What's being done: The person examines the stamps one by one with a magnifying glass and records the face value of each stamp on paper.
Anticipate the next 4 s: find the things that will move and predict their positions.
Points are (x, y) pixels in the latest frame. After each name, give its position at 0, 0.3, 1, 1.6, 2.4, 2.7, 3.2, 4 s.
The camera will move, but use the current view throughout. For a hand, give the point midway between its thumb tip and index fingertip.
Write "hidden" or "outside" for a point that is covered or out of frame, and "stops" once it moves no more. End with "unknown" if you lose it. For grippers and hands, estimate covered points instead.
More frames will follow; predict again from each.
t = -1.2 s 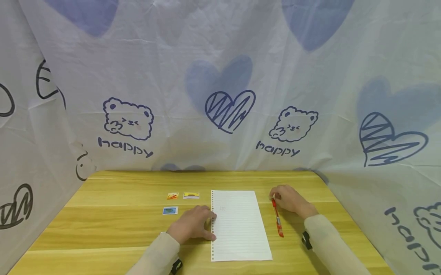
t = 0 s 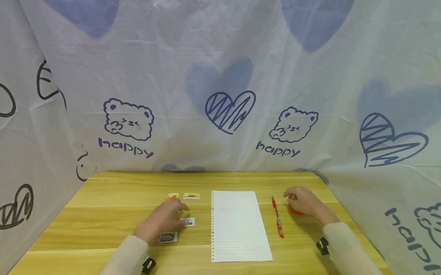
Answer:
orange-red magnifying glass: (298, 212) (298, 212) (305, 209) (306, 210) (303, 207) (293, 202) (272, 198) (246, 200)
right hand: (281, 195) (285, 199) (298, 206) (304, 210) (302, 207) (294, 201) (274, 196) (249, 197)

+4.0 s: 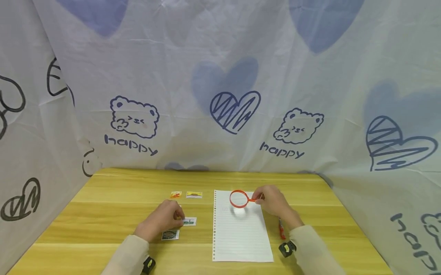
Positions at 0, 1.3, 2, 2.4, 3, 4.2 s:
orange-red magnifying glass: (248, 200) (225, 208) (217, 212) (213, 215) (209, 217) (207, 218)
right hand: (252, 197) (230, 205) (223, 209) (219, 210) (215, 212) (213, 213)

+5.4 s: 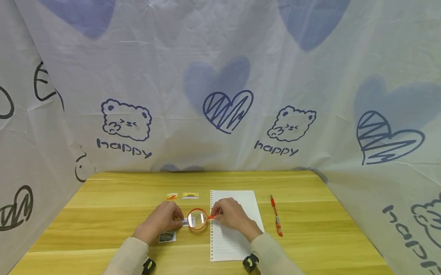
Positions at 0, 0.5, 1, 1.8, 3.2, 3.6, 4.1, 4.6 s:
orange-red magnifying glass: (207, 218) (222, 211) (246, 205) (272, 200) (304, 205) (308, 209) (310, 212) (310, 212)
right hand: (213, 213) (227, 208) (250, 202) (273, 198) (305, 205) (308, 208) (310, 210) (310, 211)

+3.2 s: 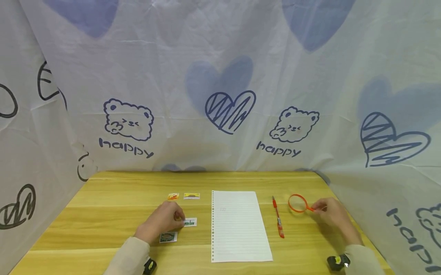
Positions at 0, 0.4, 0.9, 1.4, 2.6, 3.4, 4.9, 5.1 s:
orange-red magnifying glass: (307, 207) (310, 211) (313, 214) stops
left hand: (185, 219) (185, 219) (186, 219) (185, 218) (189, 216) (212, 215) (213, 219) (213, 219)
right hand: (307, 207) (311, 210) (312, 212) (312, 213) (305, 204) (272, 203) stops

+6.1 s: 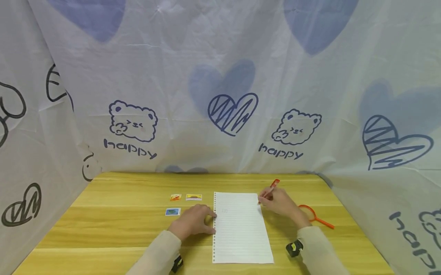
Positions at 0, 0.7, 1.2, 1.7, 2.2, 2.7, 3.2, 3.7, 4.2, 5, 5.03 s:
red pen: (268, 192) (257, 194) (253, 196) stops
right hand: (256, 196) (242, 200) (237, 202) stops

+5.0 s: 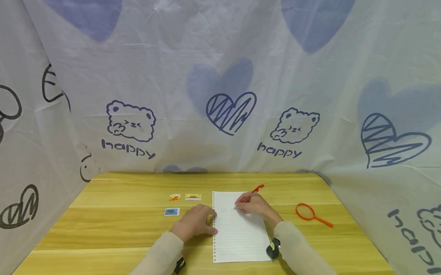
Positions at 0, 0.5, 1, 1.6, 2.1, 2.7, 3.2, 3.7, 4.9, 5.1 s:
red pen: (249, 196) (252, 196) (255, 199) (269, 205) (276, 214) (277, 220) (279, 221) stops
right hand: (234, 201) (236, 201) (243, 197) (262, 195) (272, 198) (274, 200) stops

